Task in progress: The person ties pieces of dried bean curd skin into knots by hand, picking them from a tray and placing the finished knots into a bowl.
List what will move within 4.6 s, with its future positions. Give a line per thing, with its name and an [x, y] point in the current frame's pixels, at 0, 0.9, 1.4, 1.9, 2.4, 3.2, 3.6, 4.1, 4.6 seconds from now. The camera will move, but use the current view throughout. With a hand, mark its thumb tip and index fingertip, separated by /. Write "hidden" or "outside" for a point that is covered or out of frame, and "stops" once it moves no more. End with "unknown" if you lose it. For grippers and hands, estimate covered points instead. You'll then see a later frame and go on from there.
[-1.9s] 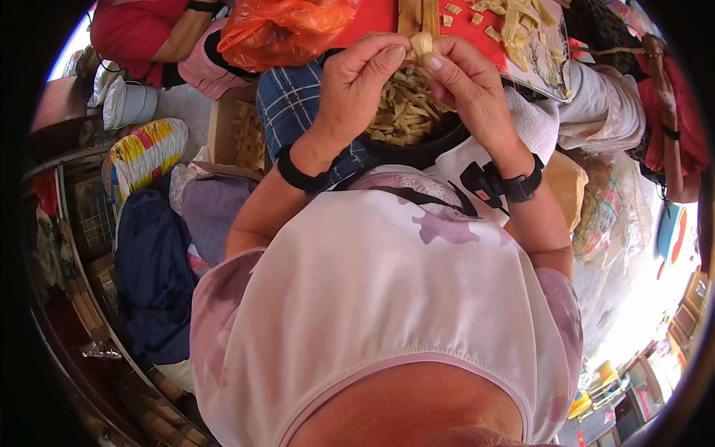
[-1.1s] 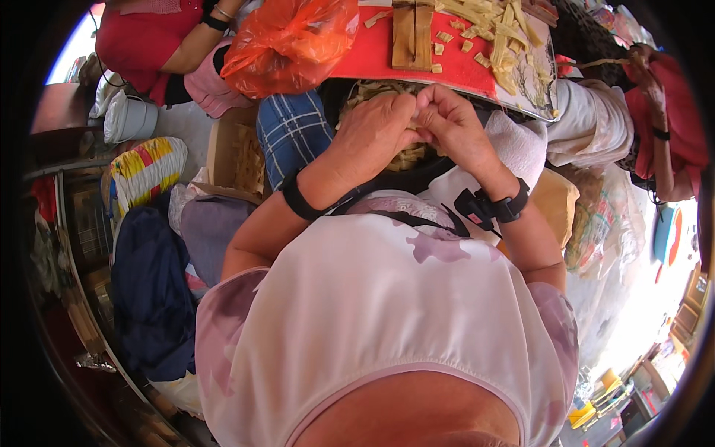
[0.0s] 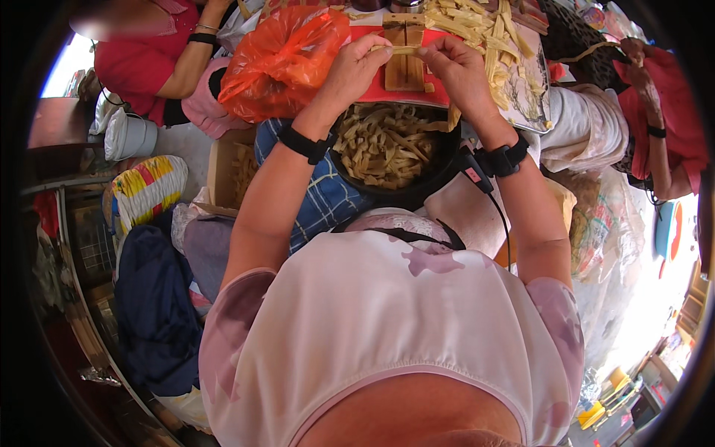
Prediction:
long bean curd skin strip: [407, 50] [382, 124] [384, 126] [401, 144] [401, 92] [428, 101] [403, 124] [396, 94] [405, 53]
left hand: [390, 51]/[393, 50] [380, 107]/[396, 113] [362, 106]/[378, 90] [380, 142]/[399, 104] [403, 114]/[400, 93] [418, 141]/[428, 105] [394, 136]/[392, 130] [386, 98]/[389, 91] [386, 52]/[389, 54]
right hand: [422, 49]/[423, 57] [387, 126]/[379, 125] [393, 102]/[383, 114] [430, 166]/[425, 131] [409, 106]/[417, 95] [412, 121]/[420, 119] [409, 139]/[422, 150] [414, 100]/[415, 109] [422, 50]/[422, 63]

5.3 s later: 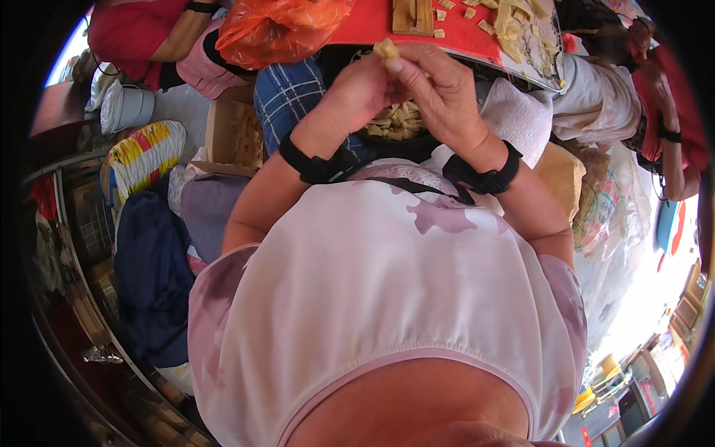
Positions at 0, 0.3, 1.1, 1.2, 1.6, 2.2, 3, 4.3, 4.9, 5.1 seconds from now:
long bean curd skin strip: [387, 50] [400, 51] [418, 37] [420, 41] [423, 30] [422, 76] [409, 15] [405, 53] [414, 73] [386, 41]
left hand: [393, 47]/[411, 60] [401, 60]/[413, 65] [416, 49]/[419, 40] [412, 46]/[422, 37] [415, 42]/[414, 34] [406, 71]/[415, 50] [396, 18]/[404, 15] [395, 57]/[406, 73] [406, 51]/[433, 29] [387, 40]/[392, 27]
right hand: [397, 62]/[395, 50] [408, 50]/[395, 58] [430, 62]/[441, 44] [442, 54]/[434, 42] [441, 35]/[444, 35] [420, 52]/[425, 58] [432, 22]/[433, 34] [401, 56]/[392, 58] [429, 47]/[404, 62] [405, 58]/[405, 46]

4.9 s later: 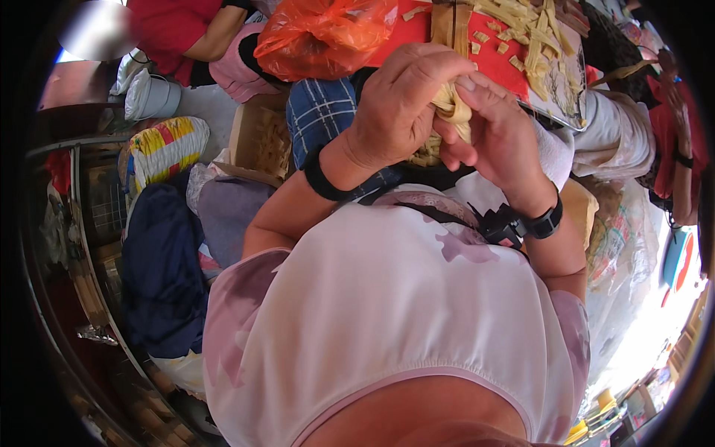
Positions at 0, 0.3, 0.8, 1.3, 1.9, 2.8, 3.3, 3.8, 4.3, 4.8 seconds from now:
long bean curd skin strip: [451, 104] [424, 68] [447, 58] [451, 72] [441, 57] [457, 39] [570, 119] [523, 92] [426, 104] [446, 87]
left hand: [444, 81]/[473, 64] [425, 66]/[431, 53] [441, 69]/[441, 56] [441, 68]/[447, 52] [426, 53]/[425, 46] [429, 67]/[426, 46] [443, 111]/[443, 103] [399, 19]/[397, 8] [428, 73]/[449, 88] [428, 92]/[441, 89]
right hand: [468, 79]/[443, 92] [442, 87]/[442, 74] [458, 72]/[443, 69] [480, 65]/[477, 75] [460, 59]/[461, 66] [467, 47]/[472, 46] unknown

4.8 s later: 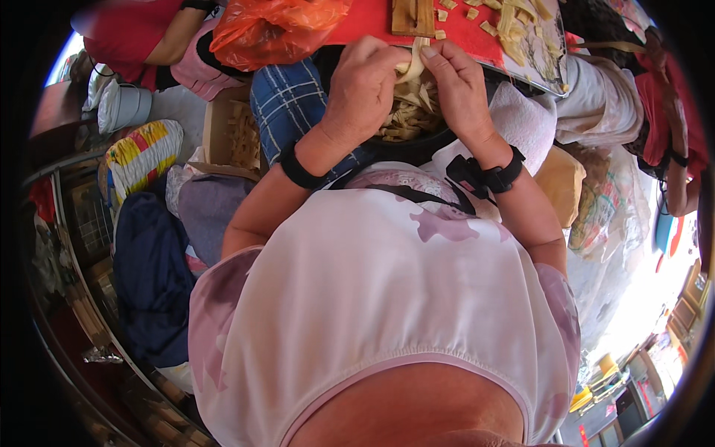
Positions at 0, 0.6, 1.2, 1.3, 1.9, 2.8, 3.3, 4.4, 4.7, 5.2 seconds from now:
long bean curd skin strip: [413, 64] [409, 57] [426, 51] [426, 46] [404, 70] [444, 88] [402, 26] [388, 60] [380, 79] [399, 77]
left hand: [394, 71]/[409, 66] [402, 52]/[411, 47] [394, 45]/[393, 36] [388, 41]/[385, 34] [385, 67]/[386, 59] [394, 5]/[390, 7] [380, 24]/[394, 19] [396, 72]/[419, 85] [382, 50]/[406, 55] [370, 50]/[388, 26]
right hand: [423, 55]/[422, 62] [426, 70]/[417, 56] [480, 40]/[465, 53] [486, 41]/[469, 55] [407, 80]/[410, 91] [424, 9]/[437, 16] [401, 33]/[392, 52] [397, 76]/[394, 52] [380, 92]/[372, 83] [403, 47]/[393, 63]

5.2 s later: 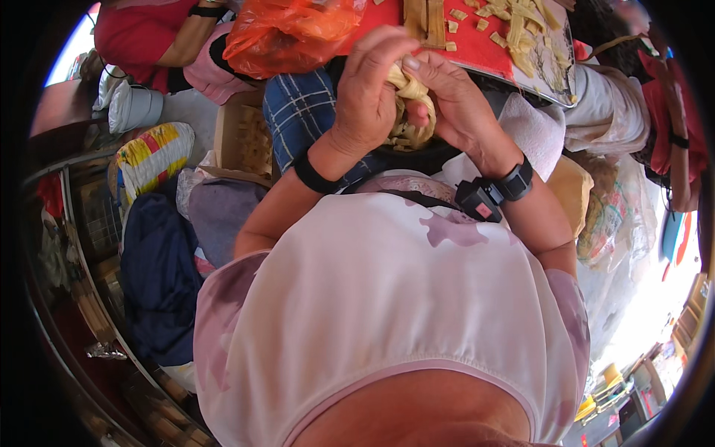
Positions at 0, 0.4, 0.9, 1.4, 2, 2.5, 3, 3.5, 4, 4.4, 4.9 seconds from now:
long bean curd skin strip: [411, 89] [408, 61] [419, 45] [425, 75] [416, 41] [428, 5] [418, 27] [416, 63] [400, 61] [412, 66] [426, 49]
left hand: [383, 62]/[401, 38] [396, 62]/[405, 50] [408, 63]/[410, 51] [413, 78]/[423, 44] [407, 43]/[408, 40] [411, 6]/[409, 7] [412, 58]/[416, 58] [418, 84]/[429, 86] [395, 60]/[409, 49] [402, 56]/[413, 45] [413, 55]/[413, 47]
right hand: [415, 59]/[406, 75] [417, 75]/[420, 61] [433, 54]/[428, 58] [442, 68]/[445, 73] [437, 47]/[440, 45] [445, 1]/[448, 10] [430, 39]/[435, 30] [420, 58]/[416, 64] [417, 61]/[404, 69] [435, 78]/[418, 69] [440, 56]/[435, 57]

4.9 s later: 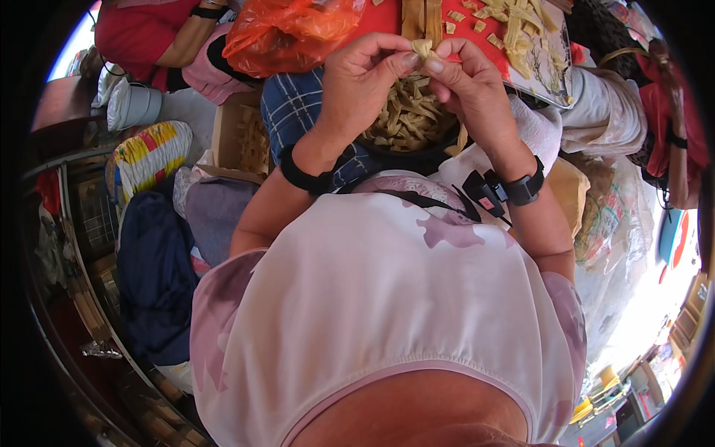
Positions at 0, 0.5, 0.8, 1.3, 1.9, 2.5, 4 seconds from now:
long bean curd skin strip: [422, 49] [425, 79] [413, 76] [422, 27] [463, 96] [392, 72] [426, 59]
left hand: [409, 55]/[410, 48] [415, 82]/[423, 56] [399, 74]/[404, 63] [406, 25]/[415, 22] [399, 24]/[395, 21] [393, 63]/[410, 69] [389, 53]/[388, 45]
right hand: [436, 56]/[431, 57] [431, 66]/[432, 74] [414, 80]/[422, 98] [443, 29]/[445, 44] [445, 25]/[448, 31] [397, 83]/[390, 80] [474, 54]/[457, 72]

